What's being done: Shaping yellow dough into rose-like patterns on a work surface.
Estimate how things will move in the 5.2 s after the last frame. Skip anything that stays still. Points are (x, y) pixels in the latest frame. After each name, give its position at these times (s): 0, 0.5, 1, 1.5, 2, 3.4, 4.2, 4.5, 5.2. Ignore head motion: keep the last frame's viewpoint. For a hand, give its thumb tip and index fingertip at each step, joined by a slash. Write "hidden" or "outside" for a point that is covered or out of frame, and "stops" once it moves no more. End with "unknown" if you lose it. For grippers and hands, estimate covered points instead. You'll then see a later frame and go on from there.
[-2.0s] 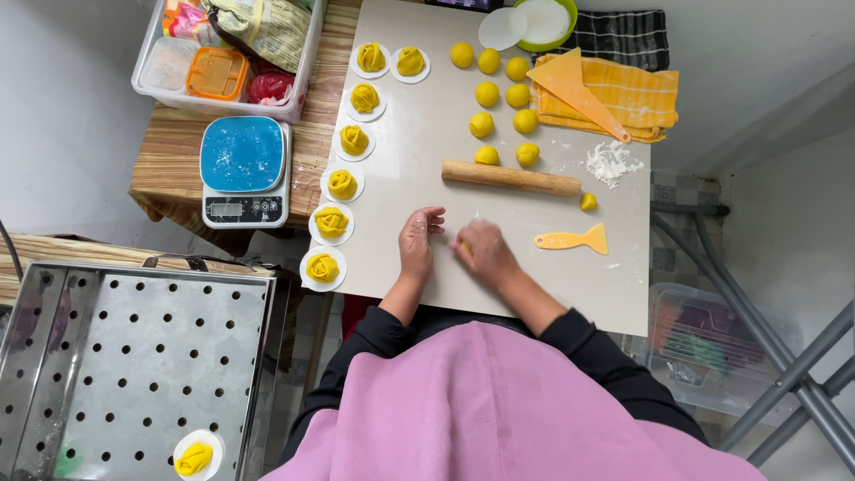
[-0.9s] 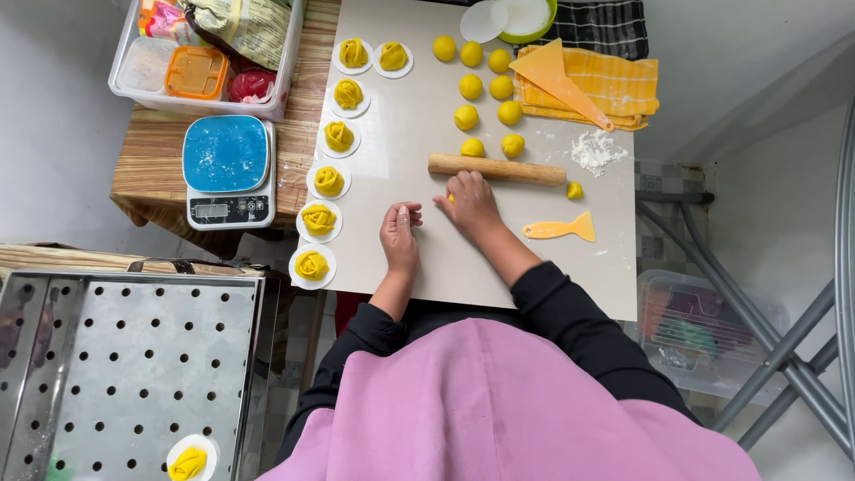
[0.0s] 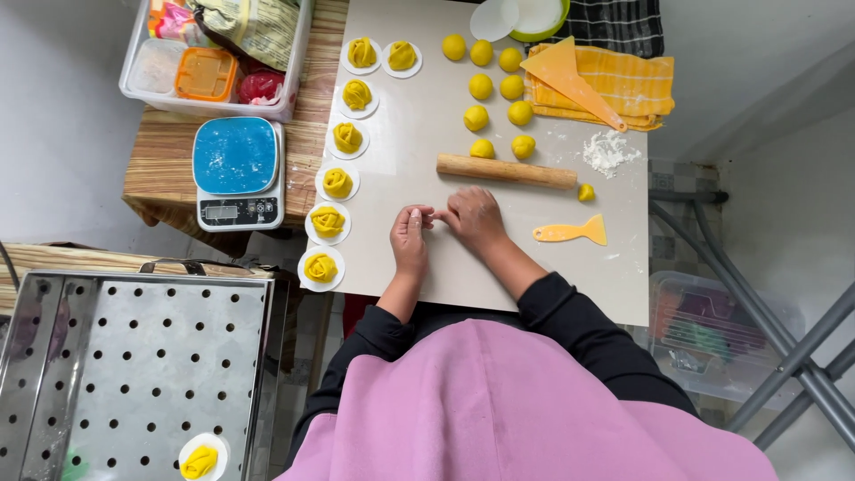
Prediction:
yellow dough ball: hidden hidden hidden (489, 245) hidden (495, 263) hidden hidden hidden
right hand: (432, 215)/(458, 216) (461, 254)/(488, 248) (478, 233)/(486, 242) (459, 245)/(487, 235) (449, 228)/(470, 231) (464, 265)/(492, 253) (487, 254)/(519, 262) (447, 238)/(478, 227) (467, 261)/(489, 263)

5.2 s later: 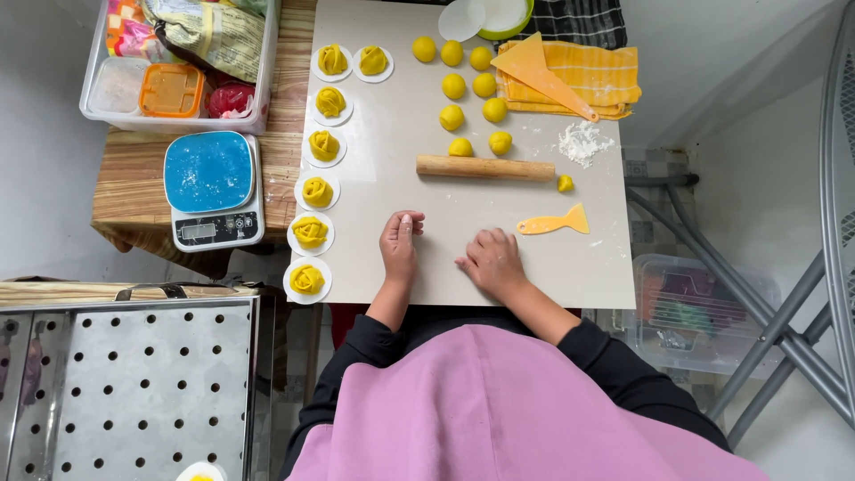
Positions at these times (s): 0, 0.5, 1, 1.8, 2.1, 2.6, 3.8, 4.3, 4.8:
yellow dough ball: hidden (475, 237) (481, 246) (473, 247) (469, 248) hidden (479, 244) (468, 222) (481, 256)
right hand: (454, 260)/(475, 261) (449, 242)/(465, 237) (454, 249)/(476, 237) (464, 228)/(480, 235) (442, 244)/(463, 236) (441, 243)/(465, 241) (480, 240)/(472, 231) (440, 213)/(467, 222) (453, 256)/(477, 249)

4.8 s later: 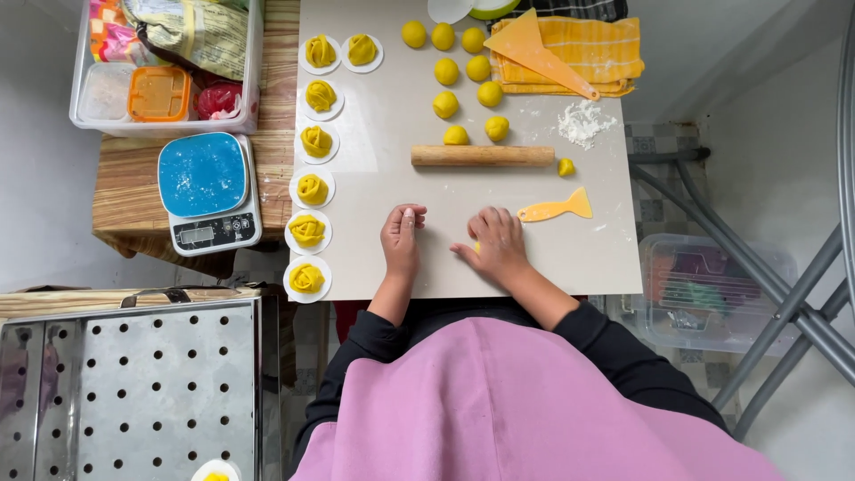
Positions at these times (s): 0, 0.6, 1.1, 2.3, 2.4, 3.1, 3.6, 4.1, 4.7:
yellow dough ball: (481, 246) hidden hidden (476, 225) (487, 237) (490, 249) (493, 258) hidden hidden
right hand: (452, 248)/(476, 239) (451, 228)/(468, 224) (438, 226)/(461, 216) (452, 226)/(471, 225) (468, 235)/(483, 234) (433, 196)/(445, 201) (466, 258)/(486, 254) (419, 202)/(436, 205) (445, 241)/(470, 238)

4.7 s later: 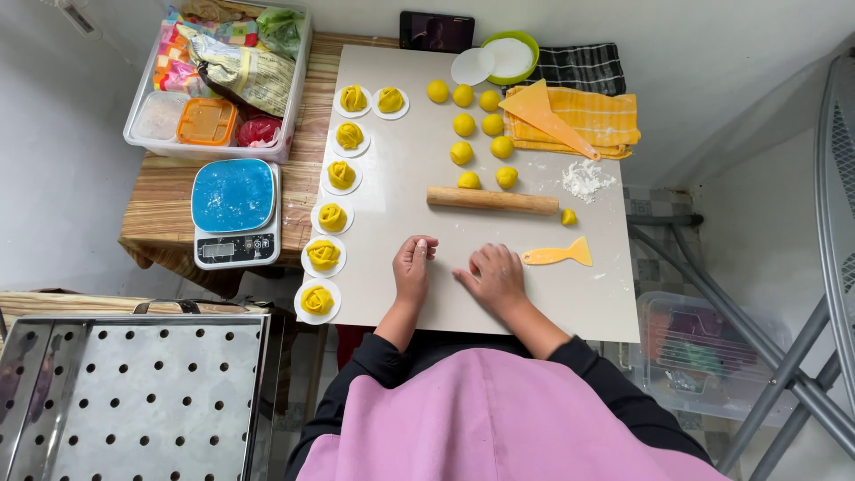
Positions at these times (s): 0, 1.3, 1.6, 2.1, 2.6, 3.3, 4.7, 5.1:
yellow dough ball: hidden hidden hidden hidden (494, 271) hidden (485, 251) (485, 251)
right hand: (453, 273)/(477, 273) (443, 232)/(460, 236) (471, 264)/(484, 260) (460, 246)/(477, 244) (472, 272)/(486, 270) (441, 232)/(458, 237) (483, 240)/(488, 235) (491, 235)/(490, 235)

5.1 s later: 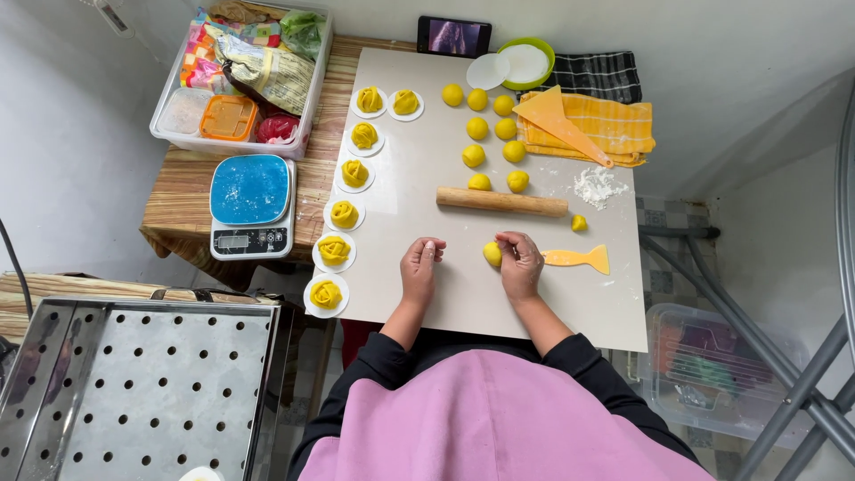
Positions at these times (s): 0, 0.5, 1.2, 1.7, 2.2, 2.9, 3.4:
right hand: (500, 237)/(499, 237) (524, 234)/(521, 221) (582, 233)/(594, 217) (458, 247)/(461, 229) (472, 240)/(482, 237) (471, 249)/(481, 241) (474, 268)/(474, 261)

